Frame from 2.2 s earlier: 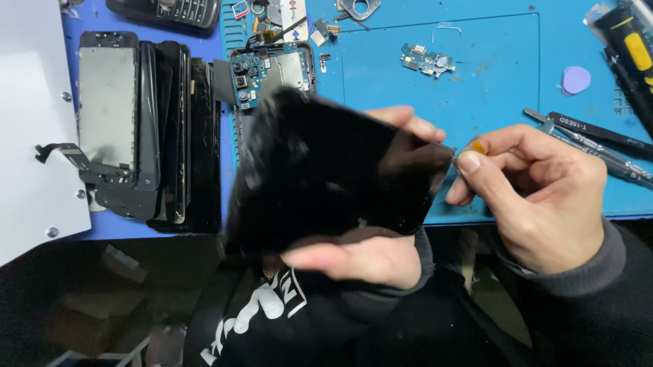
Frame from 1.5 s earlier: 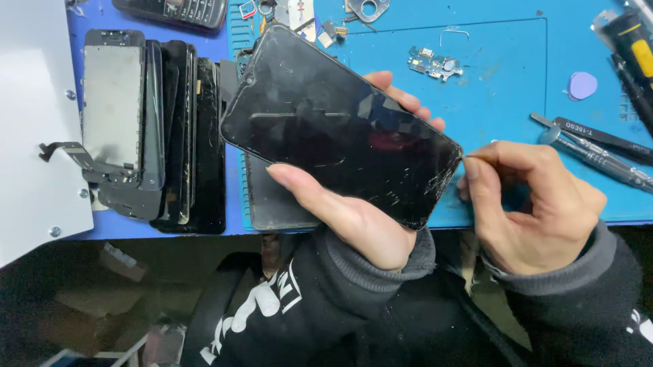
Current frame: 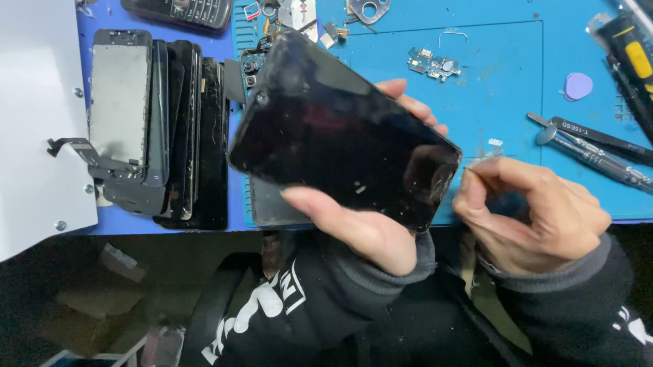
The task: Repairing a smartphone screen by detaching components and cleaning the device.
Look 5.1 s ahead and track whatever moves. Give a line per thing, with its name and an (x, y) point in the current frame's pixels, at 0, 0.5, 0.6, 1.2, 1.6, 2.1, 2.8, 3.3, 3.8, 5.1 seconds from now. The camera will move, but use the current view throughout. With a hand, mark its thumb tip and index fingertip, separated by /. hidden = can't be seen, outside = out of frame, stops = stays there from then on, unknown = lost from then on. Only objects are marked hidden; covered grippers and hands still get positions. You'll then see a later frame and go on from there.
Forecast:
black smartphone with cracked screen: (347, 133) (343, 130) (343, 129) (345, 129) (343, 131) (339, 142) (339, 140) (343, 131) (341, 127) (337, 150)
razor blade with yellow tape: (470, 170) (466, 161) (462, 167) (503, 144) (485, 146) (480, 153) (476, 155) (484, 157) (460, 161) (475, 152)
left hand: (277, 200)/(392, 108) (261, 157)/(369, 88) (260, 157)/(371, 88) (263, 155)/(371, 87) (264, 169)/(373, 91) (262, 200)/(376, 104) (266, 201)/(378, 105) (264, 166)/(372, 92) (268, 168)/(375, 93) (260, 218)/(377, 112)
right hand: (452, 186)/(481, 166) (462, 169)/(472, 150) (462, 173)/(468, 155) (500, 150)/(518, 141) (482, 156)/(500, 137) (481, 165)/(491, 153) (470, 167)/(482, 152) (473, 167)/(494, 148) (464, 163)/(475, 147) (476, 158)/(486, 145)

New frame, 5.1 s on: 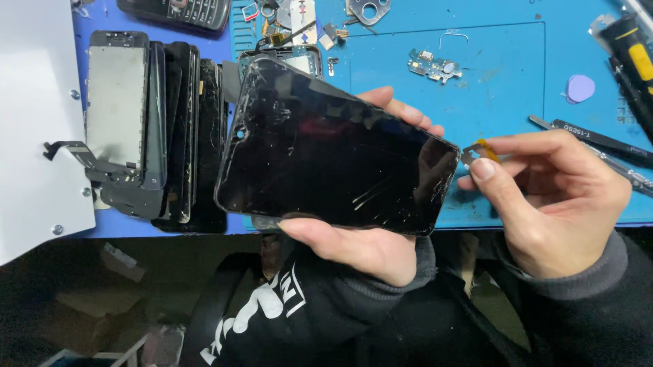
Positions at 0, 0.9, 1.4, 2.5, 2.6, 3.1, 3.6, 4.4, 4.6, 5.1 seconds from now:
black smartphone with cracked screen: (339, 152) (354, 187) (341, 149) (358, 133) (356, 135) (356, 134) (342, 158) (373, 221) (346, 148) (344, 132)
razor blade with yellow tape: (480, 153) (479, 158) (483, 157) (543, 138) (529, 145) (500, 152) (483, 158) (478, 163) (487, 155) (486, 151)
left hand: (260, 221)/(380, 112) (422, 145)/(437, 122) (267, 221)/(396, 121) (270, 148)/(387, 89) (270, 150)/(383, 81) (269, 149)/(382, 90) (272, 232)/(386, 119) (448, 165)/(459, 161) (273, 214)/(394, 113) (270, 196)/(396, 104)
right hand: (481, 160)/(492, 146) (479, 166)/(481, 152) (485, 168)/(485, 154) (542, 145)/(548, 137) (529, 145)/(537, 134) (495, 158)/(503, 123) (483, 167)/(484, 161) (479, 170)/(477, 164) (485, 164)/(483, 159) (482, 161)/(486, 157)

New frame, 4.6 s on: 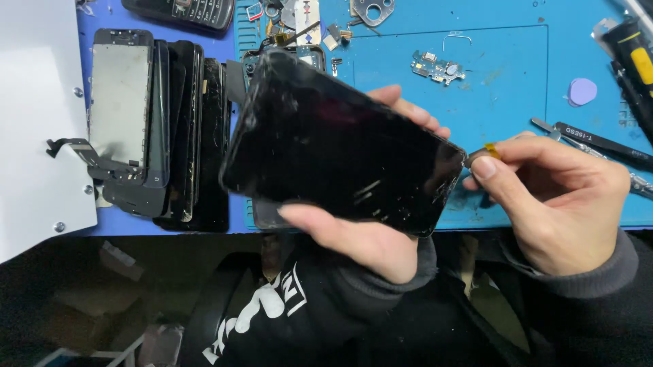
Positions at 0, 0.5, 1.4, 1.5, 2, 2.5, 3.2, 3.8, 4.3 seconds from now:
black smartphone with cracked screen: (345, 146) (343, 130) (351, 129) (351, 129) (354, 129) (356, 129) (355, 126) (379, 135) (373, 132)
razor blade with yellow tape: (484, 154) (482, 149) (512, 145) (507, 146) (496, 151) (494, 152) (499, 150) (500, 141) (491, 141)
left hand: (272, 212)/(392, 111) (269, 194)/(394, 102) (262, 145)/(376, 76) (263, 146)/(378, 82) (264, 146)/(380, 83) (266, 146)/(381, 76) (266, 146)/(385, 75) (281, 139)/(404, 67) (277, 141)/(407, 48)
right hand: (482, 163)/(479, 157) (479, 160)/(483, 155) (505, 148)/(514, 143) (504, 150)/(513, 145) (496, 154)/(505, 149) (494, 158)/(494, 158) (497, 154)/(506, 154) (499, 154)/(501, 140) (492, 158)/(491, 141)

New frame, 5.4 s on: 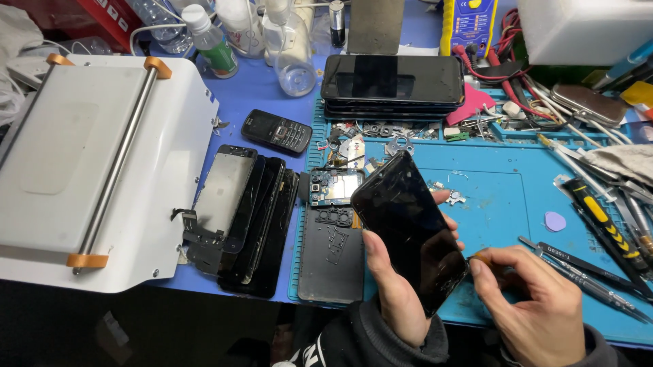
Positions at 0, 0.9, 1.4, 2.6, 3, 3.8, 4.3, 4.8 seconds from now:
black smartphone with cracked screen: (410, 230) (413, 230) (408, 228) (394, 219) (399, 219) (392, 221) (391, 220) (404, 232)
left hand: (356, 231)/(438, 198) (360, 224)/(445, 206) (353, 219)/(439, 207) (342, 218)/(413, 196) (352, 228)/(419, 201) (339, 225)/(414, 201) (340, 222)/(412, 201) (355, 219)/(423, 188)
right hand: (476, 267)/(483, 260) (476, 280)/(478, 273) (471, 276)/(475, 272) (477, 277)/(480, 276) (473, 274)/(476, 269) (469, 270)/(475, 271) (468, 270)/(472, 273) (472, 278)/(473, 276)

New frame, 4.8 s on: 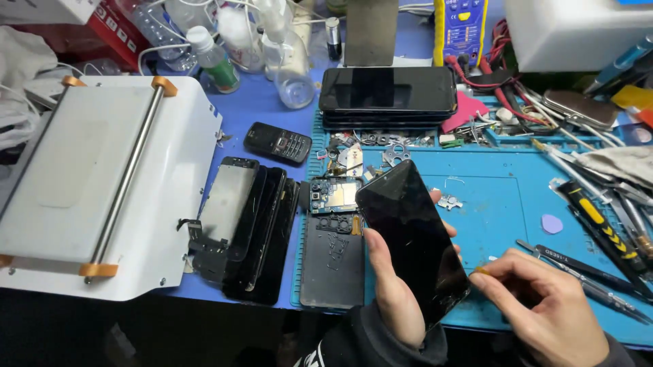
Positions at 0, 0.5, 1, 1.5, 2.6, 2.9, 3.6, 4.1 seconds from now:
razor blade with yellow tape: (479, 270) (483, 271) (483, 269) (478, 270) (482, 264) (488, 261) (491, 258) (494, 261)
left hand: (363, 230)/(430, 196) (353, 229)/(427, 193) (359, 232)/(428, 196) (360, 234)/(425, 194) (351, 226)/(426, 194) (345, 227)/(417, 192) stops
right hand: (483, 284)/(484, 282) (487, 283)/(486, 279) (486, 281)/(485, 277) (481, 281)/(485, 275) (483, 276)/(484, 276) (490, 276)/(489, 271) (492, 273)/(487, 261) (495, 272)/(489, 264)

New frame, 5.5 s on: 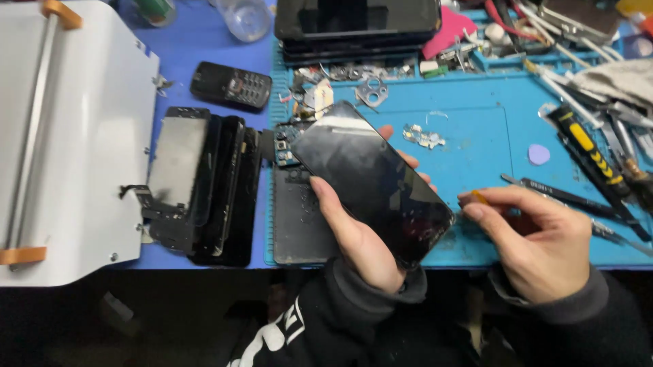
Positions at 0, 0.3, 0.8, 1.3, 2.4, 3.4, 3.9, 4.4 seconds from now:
razor blade with yellow tape: (471, 199) (466, 203) (463, 207) (461, 209) (466, 211) (465, 216) (468, 210) (466, 208)
left hand: (309, 179)/(384, 130) (312, 176)/(386, 136) (313, 181)/(390, 145) (322, 186)/(394, 146) (317, 186)/(398, 152) (315, 190)/(394, 151) stops
right hand: (474, 208)/(473, 199) (471, 209)/(469, 204) (466, 215)/(470, 214) (461, 214)/(468, 212) (465, 218)/(468, 217) (466, 225)/(466, 225) (468, 217)/(467, 216) (465, 217)/(466, 215)

